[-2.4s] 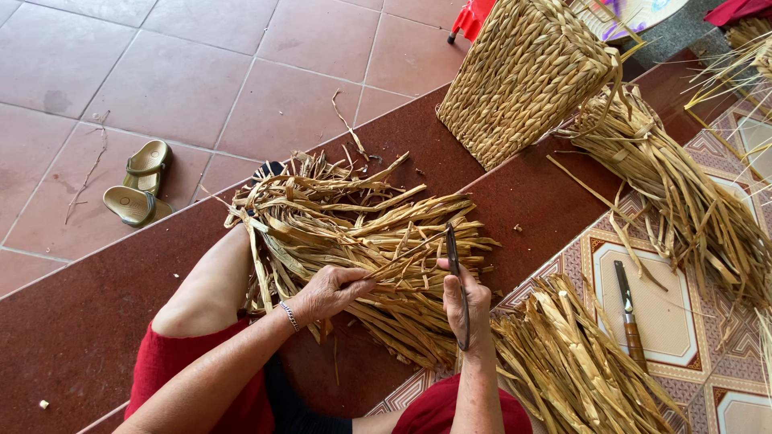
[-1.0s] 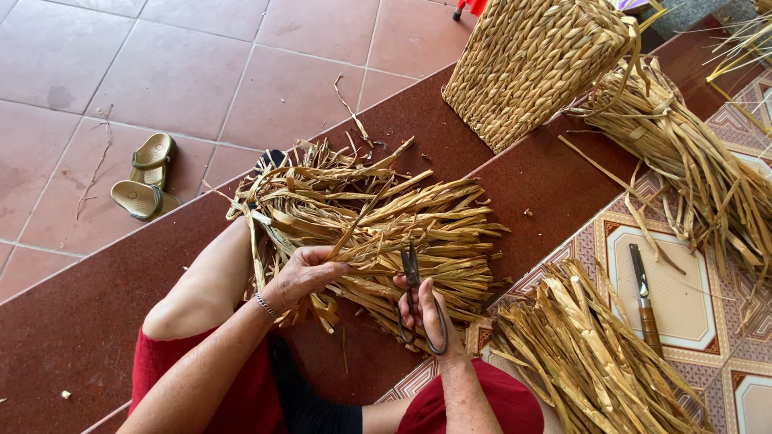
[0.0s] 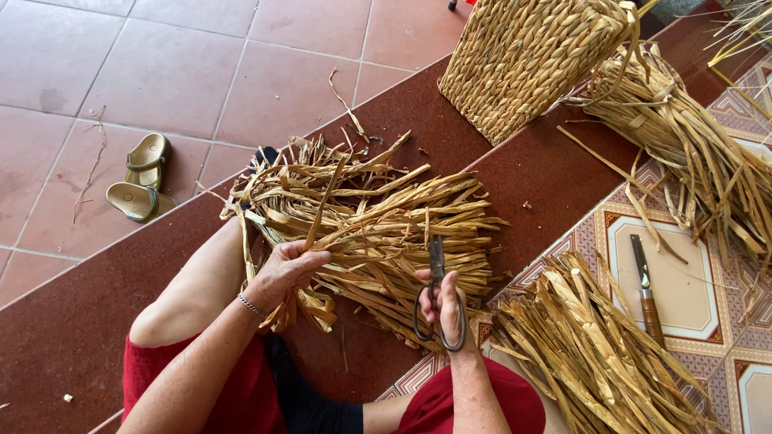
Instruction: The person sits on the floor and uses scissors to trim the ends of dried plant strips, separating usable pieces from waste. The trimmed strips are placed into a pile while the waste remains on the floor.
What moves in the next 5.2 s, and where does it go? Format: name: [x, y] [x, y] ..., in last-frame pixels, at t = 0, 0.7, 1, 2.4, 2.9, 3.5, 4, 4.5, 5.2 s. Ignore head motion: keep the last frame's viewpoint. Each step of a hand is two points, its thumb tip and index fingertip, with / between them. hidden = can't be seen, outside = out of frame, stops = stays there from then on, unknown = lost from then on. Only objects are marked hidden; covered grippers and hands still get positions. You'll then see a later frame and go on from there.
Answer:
black metal scissors: [438, 287] [409, 289] [411, 289] [390, 296] [393, 292] [383, 301] [384, 302] [376, 307] [383, 311]
bunch of dried plant strips: [309, 247] [302, 245] [300, 245] [292, 240] [280, 253] [284, 256] [286, 256] [289, 262] [297, 273]
left hand: [324, 255]/[325, 260] [318, 250]/[316, 256] [318, 248]/[314, 255] [307, 239]/[309, 245] [297, 258]/[298, 260] [304, 264]/[300, 269] [304, 262]/[304, 265] [306, 271]/[307, 273] [314, 283]/[324, 272]
right hand: [456, 276]/[418, 276] [425, 273]/[387, 285] [426, 272]/[391, 287] [410, 282]/[372, 288] [412, 277]/[370, 280] [382, 296]/[363, 289] [380, 293]/[368, 299] [382, 297]/[357, 303] [403, 286]/[368, 310]

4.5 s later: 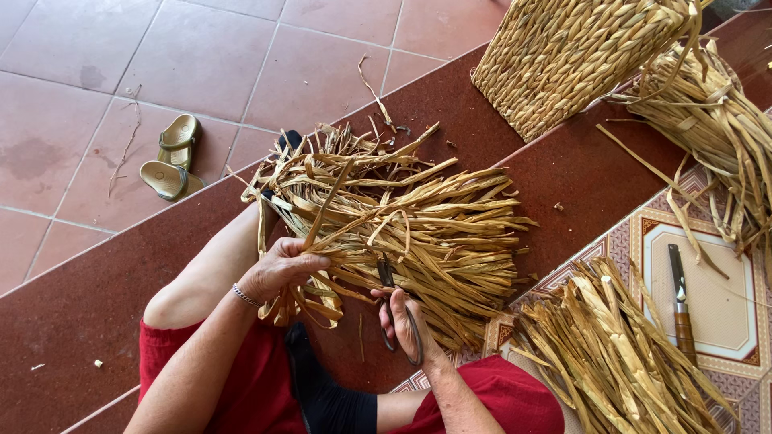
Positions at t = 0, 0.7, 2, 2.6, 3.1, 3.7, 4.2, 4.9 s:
black metal scissors: [393, 301] [399, 306] [413, 282] [391, 267] [401, 268] [375, 285] [387, 283] [393, 292]
bunch of dried plant strips: [308, 251] [315, 262] [293, 257] [280, 264] [279, 272] [290, 295] stops
left hand: [324, 262]/[325, 263] [331, 273]/[342, 263] [310, 266]/[318, 264] [296, 270]/[300, 275] [294, 284]/[305, 278] [296, 313]/[309, 305] [294, 311]/[307, 304] [305, 308]/[316, 304]
right hand: [400, 292]/[373, 296] [422, 282]/[384, 303] [425, 274]/[394, 278] [406, 248]/[369, 263] [418, 254]/[381, 266] [387, 268]/[349, 277] [392, 275]/[367, 276] [402, 289]/[369, 269]

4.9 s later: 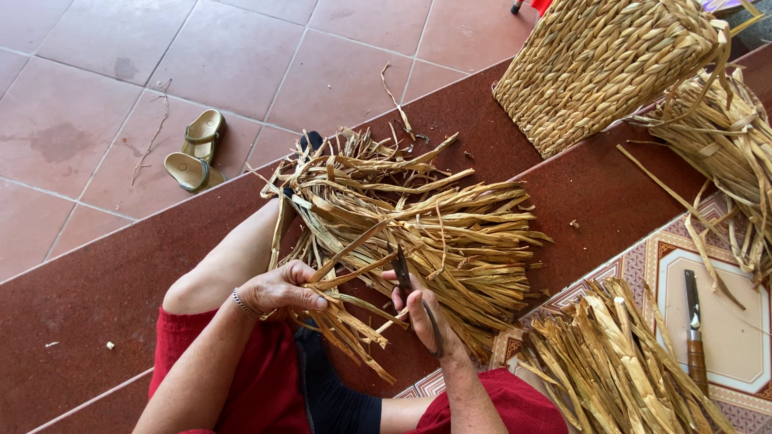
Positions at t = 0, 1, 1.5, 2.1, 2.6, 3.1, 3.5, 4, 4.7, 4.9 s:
black metal scissors: [410, 295] [471, 263] [467, 265] [474, 198] [485, 161] [465, 259] [447, 267] [454, 268] stops
bunch of dried plant strips: [310, 287] [285, 239] [276, 241] [273, 240] [278, 245] [304, 218] [359, 222] [463, 324] [457, 350] [499, 408]
left hand: [322, 305]/[332, 302] [300, 242]/[304, 238] [293, 243]/[293, 243] [288, 248]/[293, 244] [299, 258]/[305, 234] [324, 220]/[331, 217] [383, 232]/[393, 209] [492, 400]/[503, 360] [393, 279]/[402, 277] [424, 311]/[433, 317]
right hand: [420, 293]/[386, 272] [448, 257]/[461, 252] [451, 257]/[449, 256] [457, 201]/[468, 199] [463, 158]/[472, 157] [447, 273]/[472, 244] [410, 305]/[445, 259] [502, 323]/[489, 301] [547, 405]/[543, 390] outside

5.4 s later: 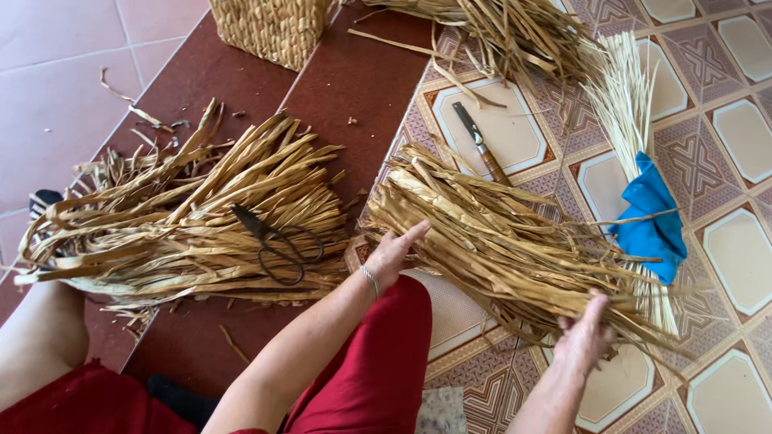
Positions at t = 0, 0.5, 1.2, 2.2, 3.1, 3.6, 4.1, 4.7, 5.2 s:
black metal scissors: [273, 237] [273, 237] [273, 237] [287, 243] [333, 225] [272, 269] [261, 287] [266, 287] [274, 282]
small handful of dried plant strips: hidden hidden hidden hidden [262, 282] [248, 307] [207, 320] [208, 320] [209, 309]
left hand: [424, 226]/[407, 230] [410, 234]/[405, 254] [416, 263]/[413, 251] [216, 227]/[212, 208] [255, 283]/[255, 284] [243, 251]/[249, 244] [232, 249]/[239, 256] [234, 250]/[242, 261] [238, 254]/[246, 259]
right hand: [602, 298]/[592, 301] [536, 311]/[550, 310] [454, 252]/[470, 211] [299, 269]/[303, 249] [316, 224]/[325, 214] [255, 281]/[263, 262] [251, 287]/[247, 266] [253, 287]/[260, 278] [264, 275]/[265, 276]

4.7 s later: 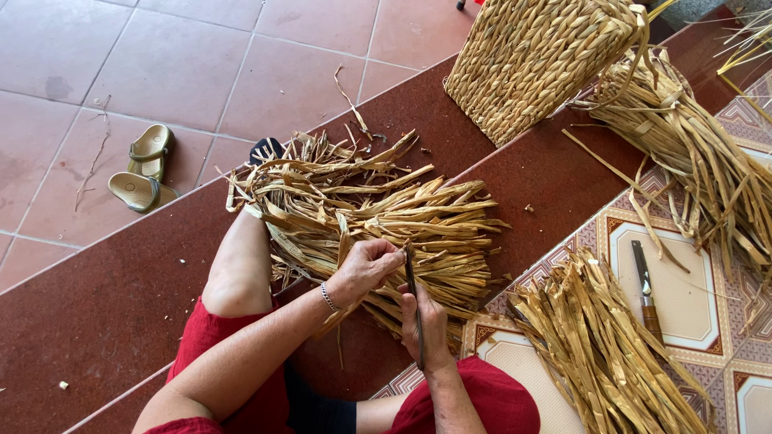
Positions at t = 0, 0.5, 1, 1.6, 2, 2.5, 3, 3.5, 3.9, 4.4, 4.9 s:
black metal scissors: [414, 299] [421, 298] [508, 292] [490, 290] [460, 286] [446, 287] [431, 297] [430, 294] [425, 298] [425, 299] [419, 297]
small handful of dried plant strips: [352, 299] [355, 290] [377, 258] [400, 263] [412, 271] [408, 261] [400, 251] stops
left hand: [401, 254]/[399, 265] [400, 257]/[400, 264] [411, 264]/[411, 260] [409, 273]/[406, 267] [426, 283]/[424, 271] [426, 271]/[424, 277] [416, 256]/[413, 257] [414, 258]/[415, 261] [409, 256]/[408, 259] [407, 258]/[408, 262] [414, 260]/[415, 265]
right hand: [408, 294]/[403, 286] [419, 289]/[407, 287] [545, 290]/[496, 274] [476, 272]/[475, 266] [435, 284]/[456, 255] [427, 281]/[437, 267] [426, 292]/[418, 269] [428, 288]/[417, 280] [422, 292]/[412, 275] [425, 297]/[412, 275] [430, 279]/[401, 289]

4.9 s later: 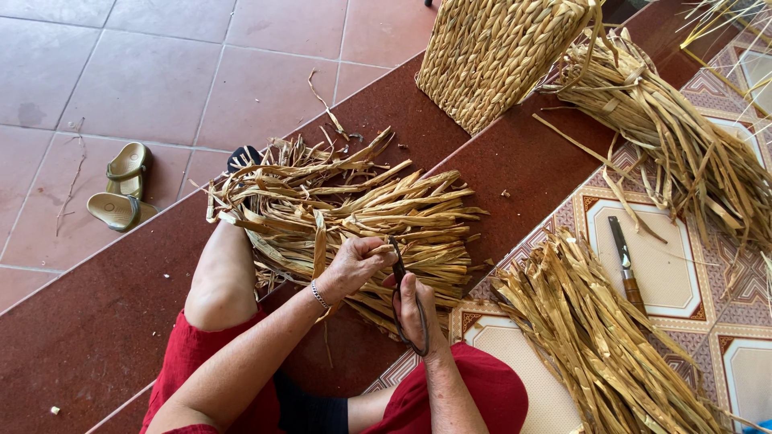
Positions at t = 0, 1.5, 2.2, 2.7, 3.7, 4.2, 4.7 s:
black metal scissors: [404, 291] [409, 291] [405, 290] [404, 293] [493, 280] [473, 277] [439, 277]
small handful of dried plant strips: [376, 248] [378, 245] [379, 246] [377, 244] [401, 248] [402, 254] [399, 255]
left hand: [396, 255]/[397, 259] [389, 249]/[390, 256] [389, 254]/[392, 260] [388, 251]/[386, 261] [407, 262]/[401, 256] stops
right hand: [412, 272]/[386, 285] [412, 282]/[393, 272] [407, 283]/[391, 273] [403, 283]/[391, 280] [482, 261]/[483, 257] [457, 262]/[457, 261] [415, 273]/[422, 258]

